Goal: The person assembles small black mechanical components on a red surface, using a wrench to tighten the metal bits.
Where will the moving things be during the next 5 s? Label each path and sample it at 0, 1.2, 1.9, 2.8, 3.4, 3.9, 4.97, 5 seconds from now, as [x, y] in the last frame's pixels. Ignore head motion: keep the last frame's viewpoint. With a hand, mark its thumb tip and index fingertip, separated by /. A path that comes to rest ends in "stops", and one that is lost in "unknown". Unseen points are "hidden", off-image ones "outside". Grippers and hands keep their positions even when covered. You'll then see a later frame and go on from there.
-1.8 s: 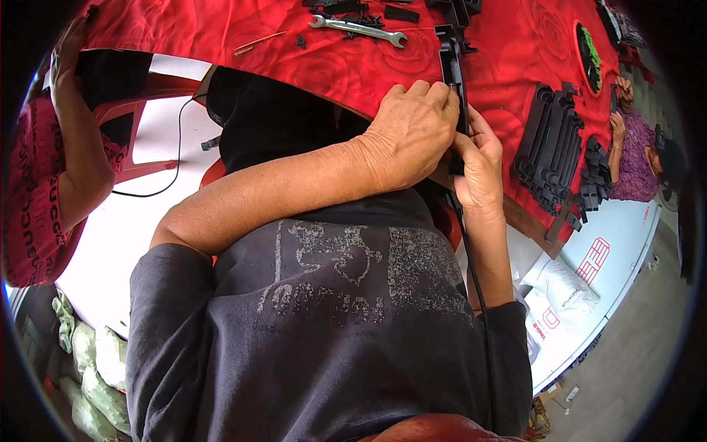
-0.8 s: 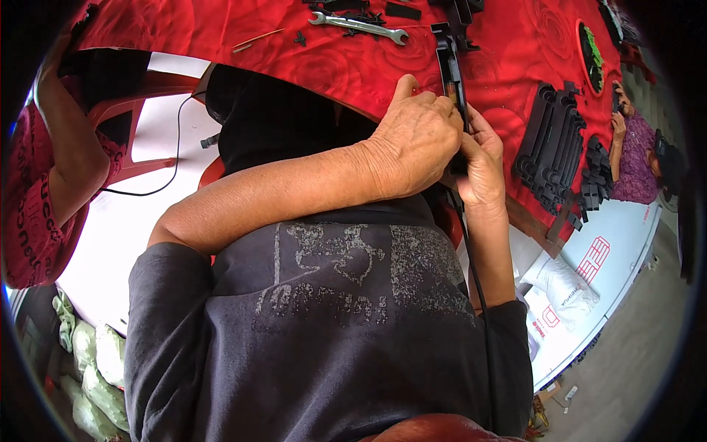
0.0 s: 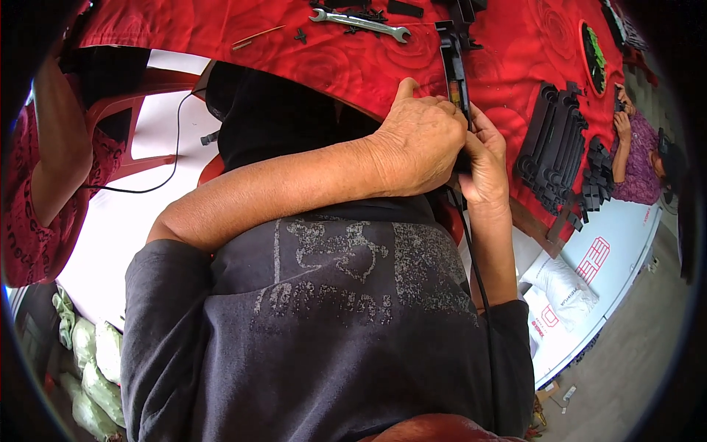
left hand: [439, 143]/[445, 129] [438, 134]/[441, 117] [439, 151]/[442, 133] [435, 149]/[442, 122] [436, 131]/[448, 91] [438, 155]/[445, 130] [428, 57]/[424, 50] [418, 32]/[415, 27]

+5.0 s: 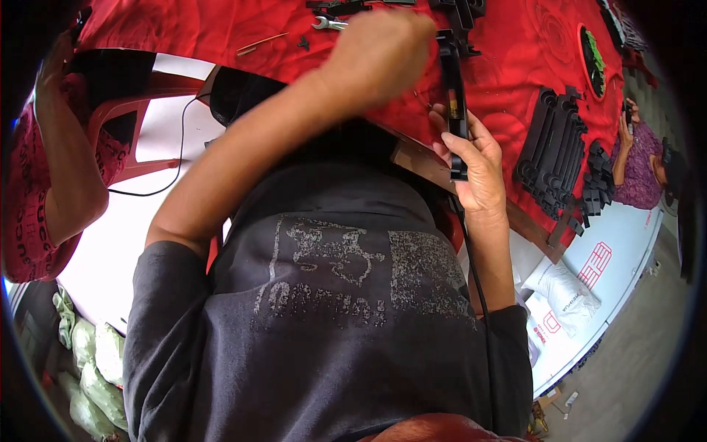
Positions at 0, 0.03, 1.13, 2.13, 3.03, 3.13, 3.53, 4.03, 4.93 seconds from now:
long black plastic housing: [455, 102] [456, 102] [457, 102] [459, 106] [458, 104] [458, 103] [460, 104] [459, 106] [468, 116]
flat black plastic cover strip: [402, 2] [402, 2] [402, 2] [411, 23] [412, 29] [412, 30] [443, 44] [451, 101] [463, 123]
left hand: [428, 64]/[424, 57] [419, 40]/[416, 35] [402, 23]/[398, 12] [392, 15]/[390, 10] [392, 22]/[392, 11] [392, 22]/[393, 12] [433, 46]/[423, 33] [440, 89]/[442, 82] [453, 99]/[456, 96]
right hand: [446, 134]/[448, 106] [446, 134]/[448, 106] [449, 136]/[451, 108] [454, 137]/[456, 113] [455, 135]/[460, 110] [456, 135]/[460, 109] [456, 135]/[459, 109] [455, 136]/[457, 108] [475, 148]/[472, 117]

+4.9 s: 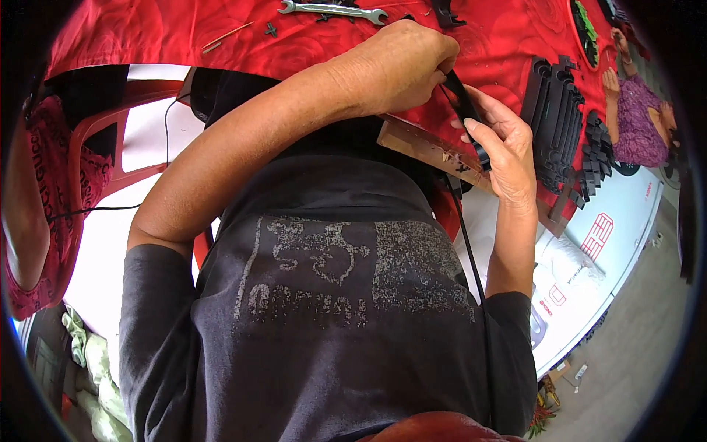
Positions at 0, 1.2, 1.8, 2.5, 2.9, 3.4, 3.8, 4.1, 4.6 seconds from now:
long black plastic housing: [456, 88] [477, 88] [479, 87] [477, 85] [478, 85] [478, 85] [479, 87] stops
flat black plastic cover strip: [451, 96] [475, 97] [477, 96] [476, 95] [476, 95] [477, 96] [478, 98] stops
left hand: [438, 71]/[441, 68] [457, 83]/[453, 74] [458, 81]/[456, 71] [459, 80]/[454, 74] [458, 82]/[453, 75] [459, 86]/[451, 77] [462, 84]/[455, 74] [462, 86]/[459, 76] [463, 85]/[461, 76]
right hand: [467, 122]/[461, 89] [492, 116]/[484, 83] [499, 118]/[488, 84] stops

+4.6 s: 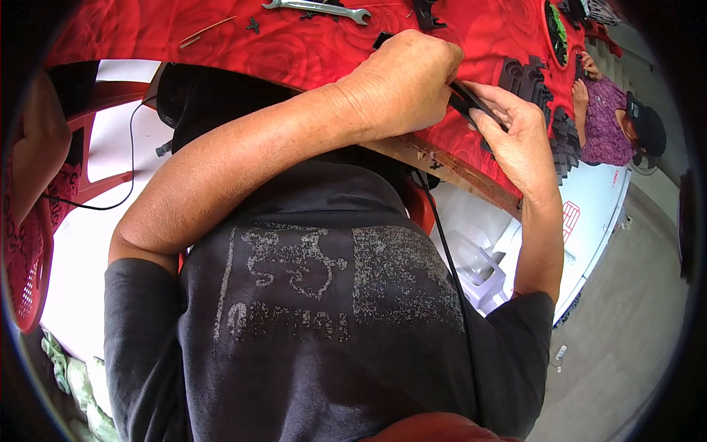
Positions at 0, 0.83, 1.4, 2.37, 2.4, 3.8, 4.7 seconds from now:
long black plastic housing: [458, 90] [451, 86] [446, 88] [442, 82] [441, 81] [444, 59] [442, 108]
left hand: [440, 85]/[438, 76] [434, 78]/[433, 69] [426, 118]/[449, 104] [420, 121]/[441, 101] [420, 121]/[440, 101] [436, 74]/[415, 75] [431, 114]/[413, 122]
right hand: [472, 111]/[464, 86] [473, 111]/[462, 87] [471, 118]/[459, 89] [451, 110]/[451, 85] [449, 108]/[450, 84] [433, 91]/[444, 66] [501, 86]/[478, 60]

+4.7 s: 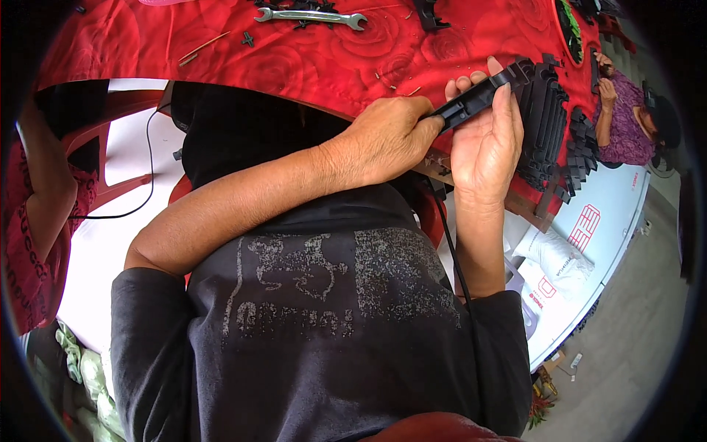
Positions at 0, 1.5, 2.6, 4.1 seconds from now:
long black plastic housing: [451, 114] [467, 130] [474, 153] [459, 156]
left hand: [439, 120]/[422, 128] [464, 130]/[429, 179] [458, 154]/[446, 189] [442, 161]/[434, 180]
right hand: [511, 89]/[487, 61] [510, 107]/[494, 72] [511, 148]/[497, 107] [534, 134]/[531, 91]

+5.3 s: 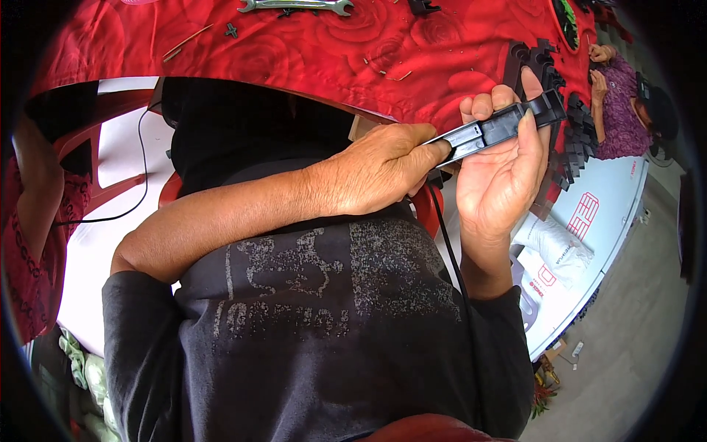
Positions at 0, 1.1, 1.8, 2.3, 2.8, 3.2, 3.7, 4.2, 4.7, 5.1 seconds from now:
long black plastic housing: [460, 143] [464, 154] [469, 157] [463, 144] [453, 145] [460, 150] [468, 155] [468, 157] [460, 151] [458, 153]
left hand: [444, 145]/[426, 173] [467, 146]/[420, 196] [459, 156]/[429, 201] [457, 140]/[415, 193] [446, 149]/[428, 177] [462, 149]/[438, 183] [465, 149]/[431, 197] [455, 152]/[425, 200] [457, 148]/[434, 189] [450, 163]/[438, 158]
right hand: [531, 120]/[525, 74] [517, 128]/[506, 78] [505, 142]/[506, 88] [525, 112]/[502, 80] [546, 104]/[502, 69] [553, 111]/[520, 74] [546, 118]/[524, 75] [541, 116]/[519, 76] [539, 113]/[517, 74] [548, 114]/[522, 76]

